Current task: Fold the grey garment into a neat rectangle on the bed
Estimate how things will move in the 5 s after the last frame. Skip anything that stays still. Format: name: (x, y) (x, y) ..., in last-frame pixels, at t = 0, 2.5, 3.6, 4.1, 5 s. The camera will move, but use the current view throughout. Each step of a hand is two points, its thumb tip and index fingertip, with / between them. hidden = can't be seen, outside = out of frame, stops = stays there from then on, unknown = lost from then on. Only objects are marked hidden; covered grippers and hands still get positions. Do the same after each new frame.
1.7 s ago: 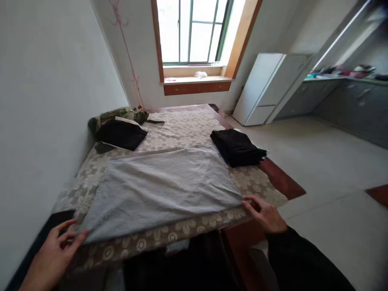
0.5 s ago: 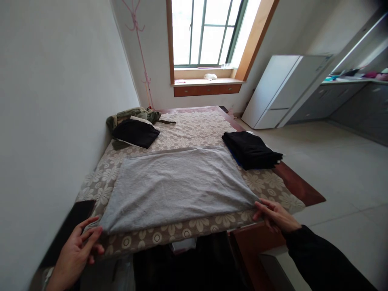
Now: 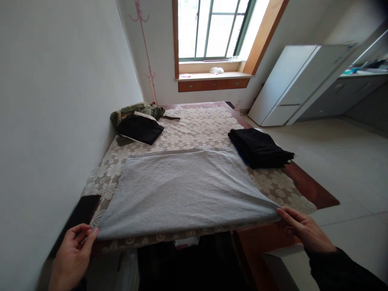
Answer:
grey garment: (185, 192) (194, 198) (187, 186) stops
left hand: (100, 227)/(88, 229) (78, 214)/(77, 208) (126, 173)/(123, 173) (125, 173)/(123, 170) (176, 187)/(177, 171)
right hand: (277, 211)/(278, 219) (306, 190)/(300, 188) (242, 164)/(245, 158) (242, 163)/(240, 163) (176, 183)/(177, 169)

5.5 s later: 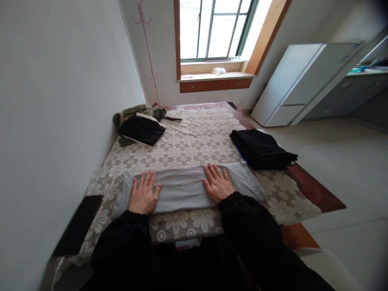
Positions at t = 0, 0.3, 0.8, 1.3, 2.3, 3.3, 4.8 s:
left hand: (158, 187)/(156, 172) (147, 188)/(146, 174) (148, 189)/(146, 174) (159, 191)/(158, 175) (187, 188)/(189, 173) (158, 187)/(153, 173) (178, 205)/(173, 181)
right hand: (206, 180)/(205, 166) (227, 177)/(227, 165) (231, 181)/(226, 169) (217, 186)/(214, 171) (187, 184)/(187, 171) (217, 179)/(219, 167) (202, 194)/(200, 176)

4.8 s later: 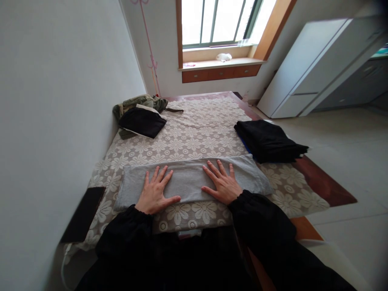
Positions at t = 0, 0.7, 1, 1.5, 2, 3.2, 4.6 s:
left hand: (179, 198)/(174, 174) (185, 205)/(188, 205) (184, 204)/(185, 206) (175, 205)/(176, 205) (160, 208)/(162, 205) (130, 214)/(132, 209) (189, 204)/(190, 204)
right hand: (204, 188)/(202, 169) (191, 203)/(191, 206) (193, 202)/(195, 206) (207, 201)/(207, 205) (226, 199)/(224, 201) (259, 195)/(260, 199) (193, 202)/(193, 206)

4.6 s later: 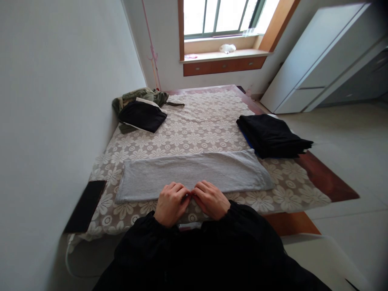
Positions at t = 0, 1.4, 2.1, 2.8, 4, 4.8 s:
left hand: (189, 197)/(190, 197) (167, 197)/(168, 198) (191, 195)/(193, 195) (185, 194)/(186, 195) (170, 197)/(171, 197) (186, 194)/(187, 195)
right hand: (193, 195)/(192, 198) (223, 191)/(222, 193) (194, 193)/(194, 195) (199, 192)/(199, 195) (221, 192)/(219, 193) (200, 192)/(200, 195)

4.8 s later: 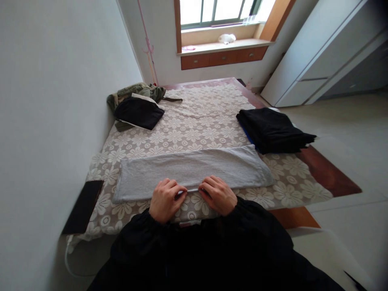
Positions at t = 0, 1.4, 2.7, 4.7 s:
left hand: (186, 193)/(186, 194) (178, 195)/(181, 195) (175, 183)/(180, 173) (124, 185)/(116, 186)
right hand: (199, 190)/(200, 193) (212, 191)/(210, 194) (204, 177)/(196, 168) (242, 163)/(245, 150)

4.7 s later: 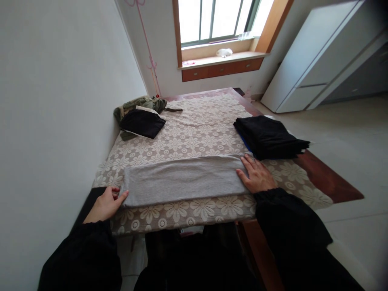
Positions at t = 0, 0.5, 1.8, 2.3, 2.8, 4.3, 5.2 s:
grey garment: (188, 179) (187, 178) (172, 183) (190, 180) (205, 178) (207, 176) (213, 174)
left hand: (127, 191)/(119, 192) (129, 194)/(123, 193) (109, 181)/(109, 172) (162, 163)/(167, 150) (199, 176)/(206, 163) (171, 209)/(194, 189) (221, 190)/(223, 168)
right hand: (239, 169)/(242, 157) (241, 170)/(243, 157) (257, 166)/(255, 163) (233, 171)/(225, 166) (216, 176)/(216, 156) (239, 177)/(228, 159) (239, 175)/(230, 160)

